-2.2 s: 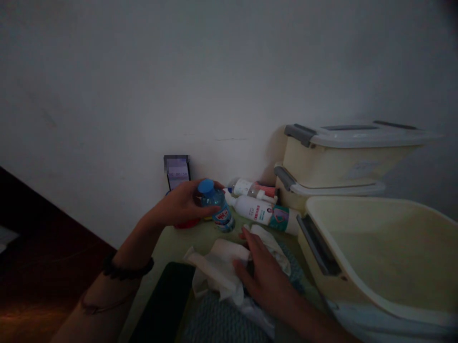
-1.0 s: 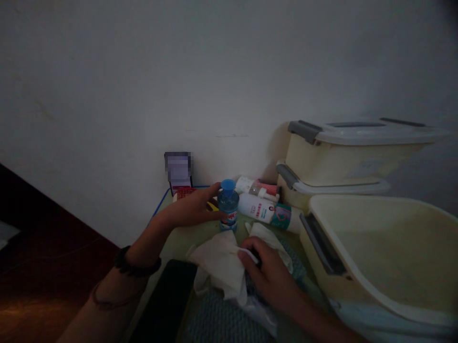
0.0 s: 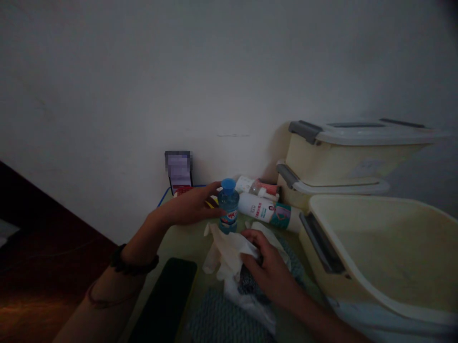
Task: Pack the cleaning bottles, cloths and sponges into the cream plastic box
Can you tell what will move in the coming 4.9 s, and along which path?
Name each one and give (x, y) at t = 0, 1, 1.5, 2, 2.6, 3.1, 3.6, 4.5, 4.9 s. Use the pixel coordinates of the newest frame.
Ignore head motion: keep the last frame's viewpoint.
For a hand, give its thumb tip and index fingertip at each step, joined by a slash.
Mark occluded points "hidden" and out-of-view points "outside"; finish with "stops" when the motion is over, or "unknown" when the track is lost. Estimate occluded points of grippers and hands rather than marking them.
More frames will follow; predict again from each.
small blue detergent bottle: (228, 206) (230, 204) (230, 204) (230, 204) (227, 202) (236, 221) (232, 239) (231, 235) (230, 235)
red roll with gold print: (182, 191) (192, 201) (196, 205) (180, 216) stops
white rubber glove: (230, 252) (226, 250) (228, 247) (223, 251) (221, 255) (210, 264) stops
right hand: (246, 256)/(240, 241) (242, 254)/(237, 240) (238, 233)/(249, 209) (235, 233)/(244, 209) (232, 249)/(242, 223) (232, 265)/(225, 248) (219, 279)/(223, 271) (216, 272)/(223, 263) (214, 271)/(222, 263)

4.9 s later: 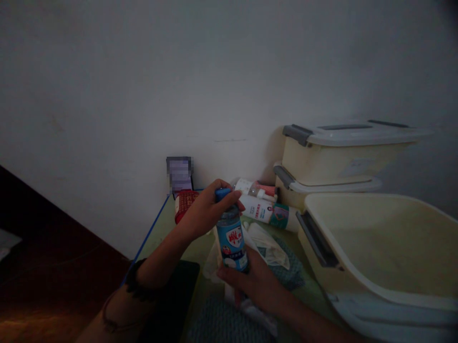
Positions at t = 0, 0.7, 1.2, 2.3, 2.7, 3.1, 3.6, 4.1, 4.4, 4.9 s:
small blue detergent bottle: (230, 234) (226, 233) (201, 204) (194, 215) stops
red roll with gold print: (185, 205) (185, 205) (185, 205) (185, 205) (185, 205) (185, 205) (180, 211) (172, 202) (168, 197) (164, 151)
white rubber glove: (211, 264) (211, 264) (224, 252) (227, 243) (222, 244) stops
left hand: (242, 193)/(233, 196) (229, 192)/(217, 203) (205, 179)/(194, 181) (205, 199)/(199, 199) (200, 206)/(195, 201) (192, 218)/(197, 202) (187, 226)/(195, 205) unknown
right hand: (216, 269)/(223, 262) (217, 269)/(221, 254) (229, 259)/(225, 235) (230, 265)/(228, 244) (231, 265)/(228, 244) unknown

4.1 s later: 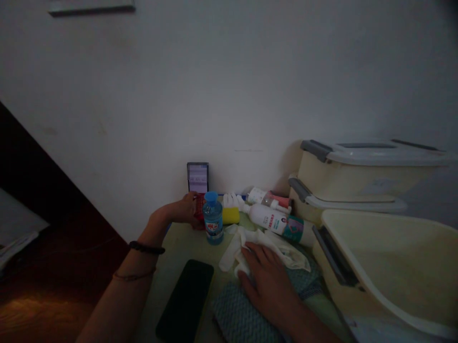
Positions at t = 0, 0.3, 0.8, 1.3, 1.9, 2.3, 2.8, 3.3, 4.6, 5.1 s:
red roll with gold print: (194, 204) (192, 199) (211, 164) (272, 201) (266, 211) (260, 202) (271, 197) (270, 199) (276, 186) (274, 184)
right hand: (244, 272)/(240, 251) (242, 274)/(240, 251) (250, 228)/(254, 193) (288, 213)/(272, 180) (293, 226)/(273, 198) (282, 243)/(275, 187) (297, 220)/(287, 175) (304, 219)/(285, 176) (319, 185)/(304, 179) (314, 189)/(292, 182)

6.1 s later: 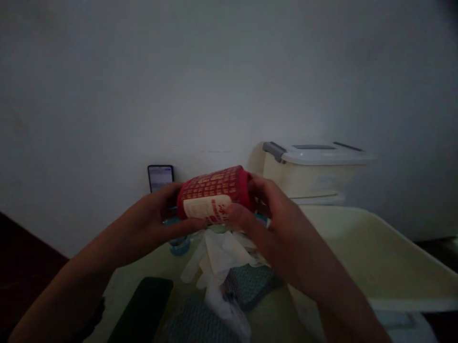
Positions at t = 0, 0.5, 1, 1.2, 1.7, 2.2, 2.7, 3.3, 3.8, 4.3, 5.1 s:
small blue detergent bottle: (178, 241) (178, 241) (178, 241) (178, 241) (178, 241) (178, 241) (179, 231) (176, 231) (173, 227) (164, 219) (165, 218)
red roll with gold print: (215, 196) (225, 193) (238, 203) (249, 201) (271, 209) (319, 220) (319, 261) (329, 257) stops
white rubber glove: (218, 253) (218, 253) (218, 253) (218, 253) (218, 253) (218, 253) (218, 253) (218, 253) (207, 251) (196, 258) (190, 239)
left hand: (203, 223)/(204, 193) (195, 211)/(201, 194) (212, 223)/(218, 201) (212, 230)/(219, 209) (228, 222)/(219, 225) (203, 205)/(201, 203) (195, 207)/(193, 202) (193, 210)/(192, 205) (177, 225)/(180, 204) (171, 214)/(175, 196) (172, 215)/(176, 196)
right hand: (231, 208)/(235, 186) (241, 202)/(249, 166) (247, 200)/(244, 187) (260, 189)/(251, 192) (267, 195)/(292, 166) (309, 203)/(317, 186) (294, 230)/(293, 231) (233, 252)/(228, 236) (210, 270)/(204, 258) (205, 266)/(209, 238) (206, 257)/(204, 241)

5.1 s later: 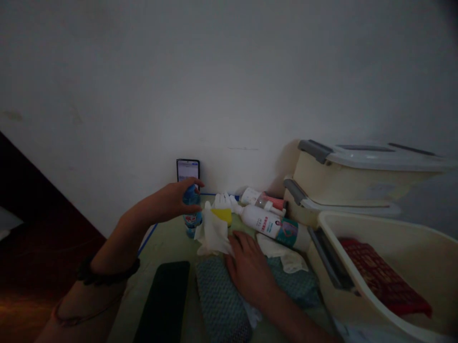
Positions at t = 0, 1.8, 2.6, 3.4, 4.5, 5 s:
white rubber glove: (214, 234) (214, 238) (219, 241) (219, 241) (244, 254) (249, 287)
left hand: (201, 209)/(204, 190) (202, 200)/(202, 183) (202, 205)/(206, 186) (203, 205)/(205, 177) (243, 236)/(241, 236) (233, 240)/(232, 235)
right hand: (230, 255)/(227, 239) (229, 260)/(228, 247) (250, 249)/(256, 221) (253, 274)/(250, 248) (255, 268)/(253, 238) (262, 264)/(259, 265)

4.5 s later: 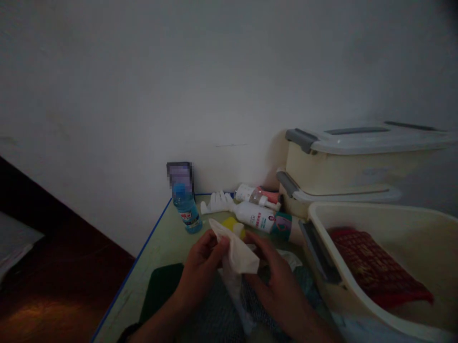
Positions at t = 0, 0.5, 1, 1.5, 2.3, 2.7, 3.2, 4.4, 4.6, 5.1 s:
white rubber glove: (236, 252) (242, 284) (244, 285) (258, 278) (253, 271) (253, 282) (249, 275) (249, 266) (241, 274) (233, 255)
left hand: (230, 236)/(231, 235) (223, 240)/(223, 235) (233, 245)/(233, 249) (244, 272)/(246, 255) (239, 268)/(227, 223) (234, 256)/(232, 234) (235, 255)/(233, 237) (237, 266)/(242, 252) (229, 249)/(234, 243) (219, 234)/(225, 235)
right hand: (246, 266)/(243, 236) (251, 262)/(249, 263) (258, 257)/(244, 245) (271, 236)/(266, 234) (275, 237)/(273, 219) (261, 247)/(258, 233) (247, 259)/(249, 235) (258, 243)/(253, 249) (258, 241)/(253, 247) (253, 246)/(252, 243)

